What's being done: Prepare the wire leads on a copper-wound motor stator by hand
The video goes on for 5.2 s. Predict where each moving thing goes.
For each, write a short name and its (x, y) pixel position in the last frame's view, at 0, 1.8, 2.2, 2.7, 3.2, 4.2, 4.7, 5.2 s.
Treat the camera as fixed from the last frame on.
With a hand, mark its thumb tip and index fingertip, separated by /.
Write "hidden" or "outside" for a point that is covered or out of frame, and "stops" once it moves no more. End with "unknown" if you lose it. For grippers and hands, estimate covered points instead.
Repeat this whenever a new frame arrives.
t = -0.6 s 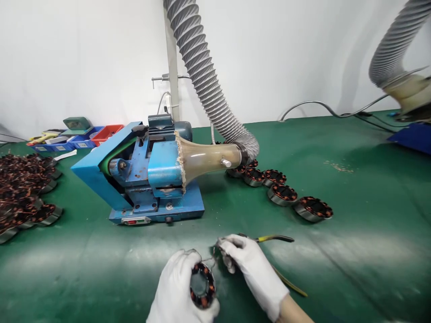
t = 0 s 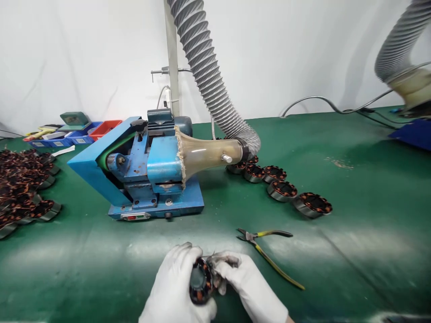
copper-wound motor stator: (201, 281) (207, 268) (206, 265) (207, 272) (209, 280) (207, 275) (206, 274) hidden
left hand: (197, 297)/(197, 252) (211, 273)/(219, 275) (209, 275)/(217, 277) (207, 286)/(216, 289) (213, 275)/(216, 282) (210, 284)/(218, 289) stops
right hand: (209, 260)/(212, 270) (238, 292)/(234, 308) (239, 273)/(216, 253) (232, 278)/(215, 269) (227, 269)/(219, 279) (229, 280)/(222, 263) (238, 279)/(222, 274) (236, 268)/(233, 280)

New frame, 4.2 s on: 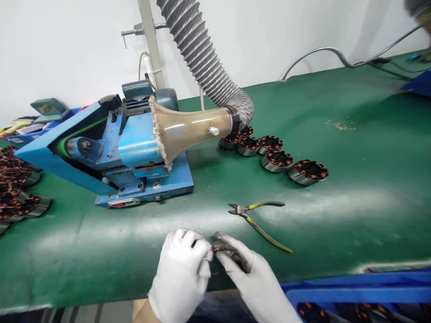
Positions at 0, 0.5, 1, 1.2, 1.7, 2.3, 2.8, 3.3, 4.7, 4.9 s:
copper-wound motor stator: (197, 249) (196, 249) hidden hidden hidden (193, 245) stops
left hand: (200, 257)/(207, 261) (203, 256)/(208, 260) (203, 258)/(209, 261) (202, 259)/(208, 262) (205, 256)/(208, 262) (201, 265)/(209, 265) (202, 264)/(210, 264) (200, 268)/(208, 267) (201, 265)/(208, 266) (202, 263)/(209, 265)
right hand: (219, 251)/(213, 237) (226, 251)/(211, 247) (225, 240)/(223, 251) (226, 255)/(218, 242) (222, 252)/(210, 238) (213, 253)/(223, 263) (227, 253)/(216, 241) (213, 251)/(225, 273) (211, 256)/(228, 275) (227, 244)/(240, 262)

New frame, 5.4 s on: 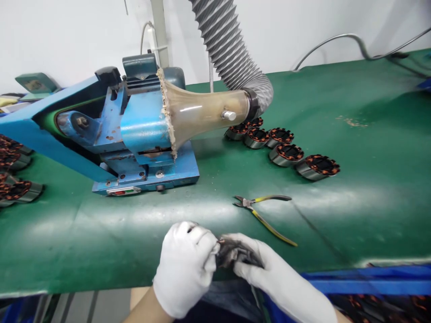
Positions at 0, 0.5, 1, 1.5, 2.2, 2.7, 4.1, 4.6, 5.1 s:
copper-wound motor stator: (191, 233) (210, 256) (199, 243) (209, 249) hidden hidden (204, 257) hidden hidden
left hand: (209, 246)/(214, 248) (219, 262)/(217, 242) (209, 250)/(217, 244) (210, 247)/(212, 234) (212, 245)/(216, 236) (212, 245)/(218, 232) (208, 243)/(215, 241) (207, 245)/(215, 245) (208, 245)/(218, 243)
right hand: (230, 267)/(215, 247) (218, 248)/(217, 256) (218, 244)/(215, 245) (218, 239)/(220, 244) (237, 234)/(237, 254) (229, 253)/(219, 232) (226, 250)/(218, 235) (224, 241)/(215, 241) (224, 247)/(222, 249)

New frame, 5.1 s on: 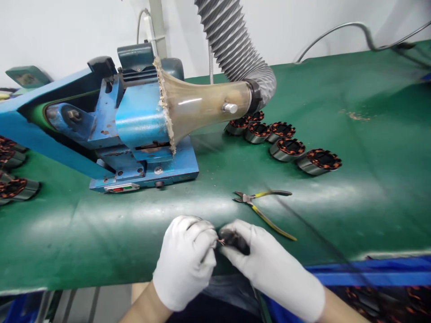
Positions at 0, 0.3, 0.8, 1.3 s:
right hand: (223, 243)/(221, 244) (221, 239)/(217, 248) (225, 235)/(218, 238) (235, 224)/(247, 255)

